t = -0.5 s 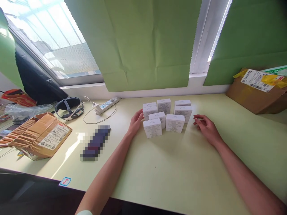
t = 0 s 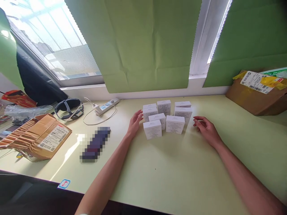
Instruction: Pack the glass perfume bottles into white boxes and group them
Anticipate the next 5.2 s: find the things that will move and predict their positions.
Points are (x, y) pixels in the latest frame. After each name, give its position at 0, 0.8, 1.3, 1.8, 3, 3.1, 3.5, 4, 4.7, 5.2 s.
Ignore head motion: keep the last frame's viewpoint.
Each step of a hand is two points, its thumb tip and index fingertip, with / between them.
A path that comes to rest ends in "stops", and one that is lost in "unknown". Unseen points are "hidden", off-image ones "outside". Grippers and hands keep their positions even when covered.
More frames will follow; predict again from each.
white box with printed text: (175, 124) (181, 126) (187, 124) (187, 124) (183, 130) (183, 129) (183, 133) (189, 140) (188, 137) (187, 138)
white box with printed text: (158, 119) (158, 119) (162, 121) (162, 102) (133, 108) stops
white box with printed text: (152, 130) (152, 130) (152, 130) (152, 130) (152, 128) (145, 124) (135, 121) stops
left hand: (141, 114)/(142, 110) (153, 125)/(152, 118) (167, 121)/(163, 119) (164, 93)/(162, 90) (153, 125)/(153, 119) (146, 121)/(146, 116) (138, 119)/(139, 111) (177, 136)/(180, 130) (173, 134)/(171, 132) (172, 132)/(170, 138)
right hand: (195, 120)/(193, 118) (186, 130)/(183, 126) (192, 129)/(188, 124) (192, 129)/(188, 124) (191, 131)/(185, 126) (192, 130)/(185, 126) (190, 129)/(182, 127) (185, 131)/(182, 132) (189, 127)/(186, 129) (188, 128)/(185, 132)

